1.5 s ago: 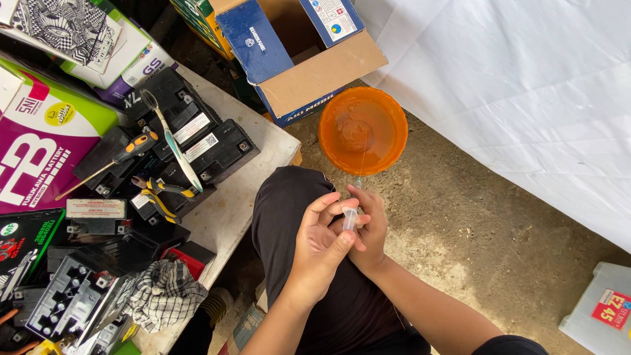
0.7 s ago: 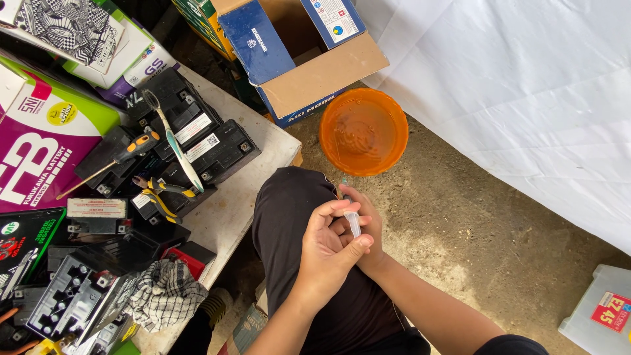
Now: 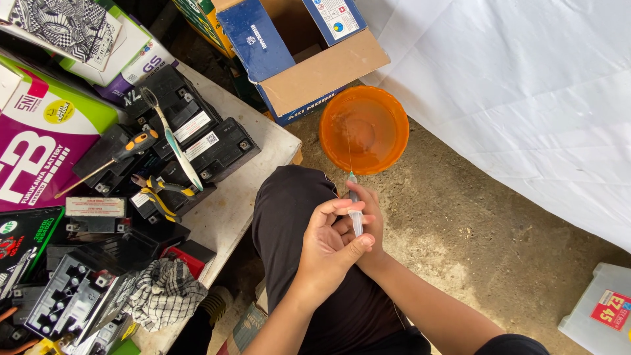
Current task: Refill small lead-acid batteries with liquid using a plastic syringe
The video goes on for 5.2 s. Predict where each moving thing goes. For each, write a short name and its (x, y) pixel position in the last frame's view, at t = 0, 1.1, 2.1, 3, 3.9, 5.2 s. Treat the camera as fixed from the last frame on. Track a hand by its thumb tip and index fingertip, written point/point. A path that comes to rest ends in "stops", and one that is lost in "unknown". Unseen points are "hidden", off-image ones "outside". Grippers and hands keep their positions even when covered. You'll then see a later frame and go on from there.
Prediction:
clear plastic syringe: (355, 207) (353, 215) (359, 214) (358, 207) (188, 242) outside
left hand: (370, 243)/(351, 206) (364, 237)/(346, 205) (371, 237)/(352, 210) (362, 253)/(354, 221) (196, 340)/(175, 337) (54, 312)/(42, 297)
right hand: (340, 214)/(347, 185) (342, 216)/(346, 198) (346, 216)/(350, 201) (343, 216)/(349, 198) (175, 254)/(164, 229) outside

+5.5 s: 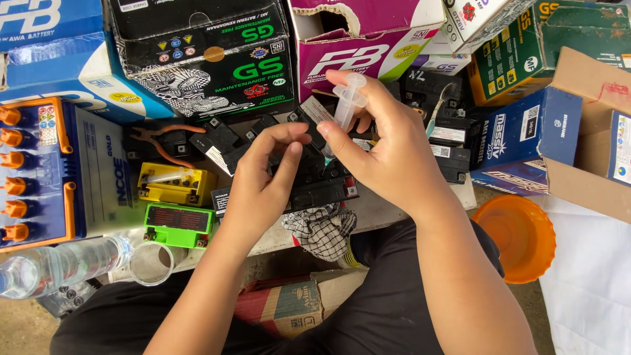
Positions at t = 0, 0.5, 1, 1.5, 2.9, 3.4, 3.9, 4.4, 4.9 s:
clear plastic syringe: (343, 114) (331, 124) (326, 123) (311, 130) (314, 125) (313, 127) (350, 119) outside outside
left hand: (298, 150)/(305, 129) (315, 161)/(314, 104) (316, 155)/(331, 133) (309, 158)/(319, 138) (313, 157)/(323, 134) (313, 156)/(323, 136) (307, 155)/(300, 110) (416, 265)/(423, 248) (474, 278)/(486, 263)
right hand: (325, 131)/(329, 76) (321, 144)/(316, 86) (328, 106)/(319, 86) (304, 115)/(298, 103) (304, 103)/(294, 92) (305, 103)/(294, 94) (357, 113)/(330, 66) outside outside

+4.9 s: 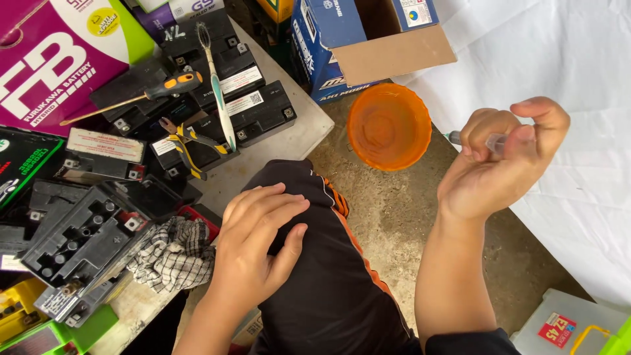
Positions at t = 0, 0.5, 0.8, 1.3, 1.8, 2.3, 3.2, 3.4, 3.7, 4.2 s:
clear plastic syringe: (485, 142) (321, 117) outside outside outside (16, 210) outside outside outside (43, 206)
left hand: (307, 227)/(304, 208) (224, 260)/(210, 250) (126, 260)/(19, 248) (155, 247)/(23, 231) (154, 249)/(33, 229) (151, 250)/(34, 226) (148, 251)/(36, 227) (148, 251)/(35, 228) (147, 250)/(36, 227) (147, 251)/(41, 226)
right hand: (529, 125)/(519, 109) (358, 111)/(350, 42) outside outside outside outside outside outside outside (29, 190)/(17, 146)

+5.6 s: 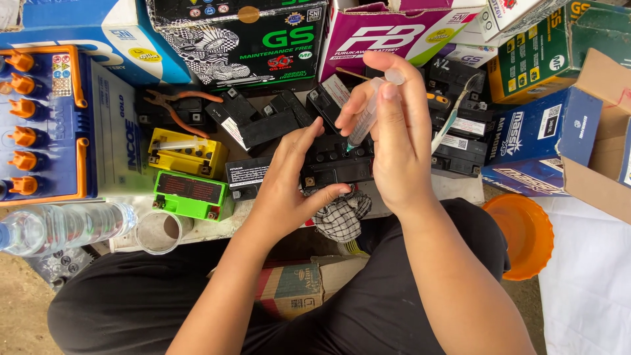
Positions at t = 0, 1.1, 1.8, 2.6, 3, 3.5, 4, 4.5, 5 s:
clear plastic syringe: (369, 112) (366, 110) (368, 109) (352, 113) (353, 111) (352, 109) (354, 107) stops
left hand: (347, 193)/(320, 121) (350, 136)/(368, 119) (350, 137)/(371, 112) (336, 124)/(356, 121) (340, 130)/(356, 116) (343, 128)/(358, 113) stops
right hand: (390, 87)/(369, 56) (382, 93)/(368, 72) (388, 89)/(372, 71) (357, 96)/(352, 75) (356, 93)/(352, 73) (355, 86)/(353, 66) (356, 83)/(356, 63) (356, 82)/(357, 62) (358, 78)/(358, 58)

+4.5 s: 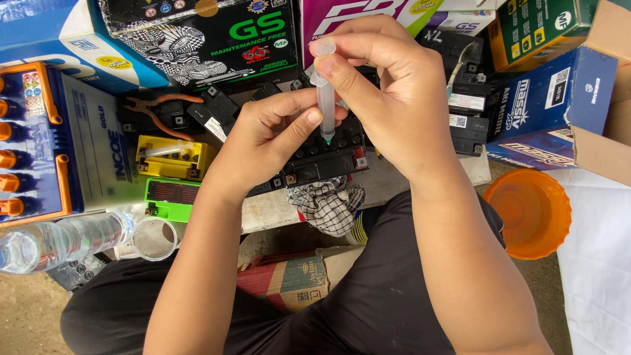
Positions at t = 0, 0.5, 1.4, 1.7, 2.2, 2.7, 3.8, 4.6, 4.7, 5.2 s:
left hand: (319, 119)/(333, 97) (319, 118)/(336, 98) (316, 124)/(324, 102) (312, 128)/(320, 106) (314, 126)/(323, 111) (316, 127)/(325, 112) stops
right hand: (321, 67)/(320, 44) (322, 63)/(320, 40) (319, 68)/(301, 45) (312, 72)/(295, 54) (313, 67)/(306, 49) (314, 62)/(309, 41) (313, 74)/(307, 54) (315, 66)/(309, 45) (315, 65)/(309, 44) (317, 59)/(311, 38)

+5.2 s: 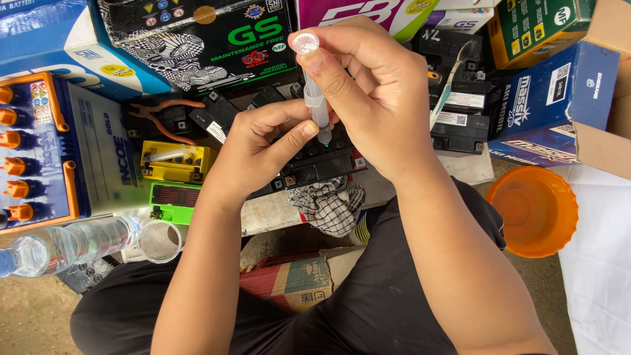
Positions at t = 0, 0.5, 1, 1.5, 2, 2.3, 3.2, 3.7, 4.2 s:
clear plastic syringe: (315, 97) (316, 94) (315, 93) (316, 92) (313, 90) (312, 88) (311, 75) (372, 151) (297, 271)
left hand: (313, 132)/(323, 114) (314, 132)/(323, 112) (314, 132)/(324, 114) (314, 133)/(324, 114) (313, 133)/(324, 111) (312, 133)/(324, 113) (311, 128)/(321, 103) (305, 209)/(303, 156) (258, 299)/(277, 269)
right hand: (306, 61)/(300, 41) (309, 57)/(302, 37) (307, 51)/(298, 32) (308, 50)/(297, 28) (301, 45)/(294, 21) (300, 42)/(292, 17) (311, 104)/(307, 48) (346, 188)/(355, 136) (290, 286)/(310, 268)

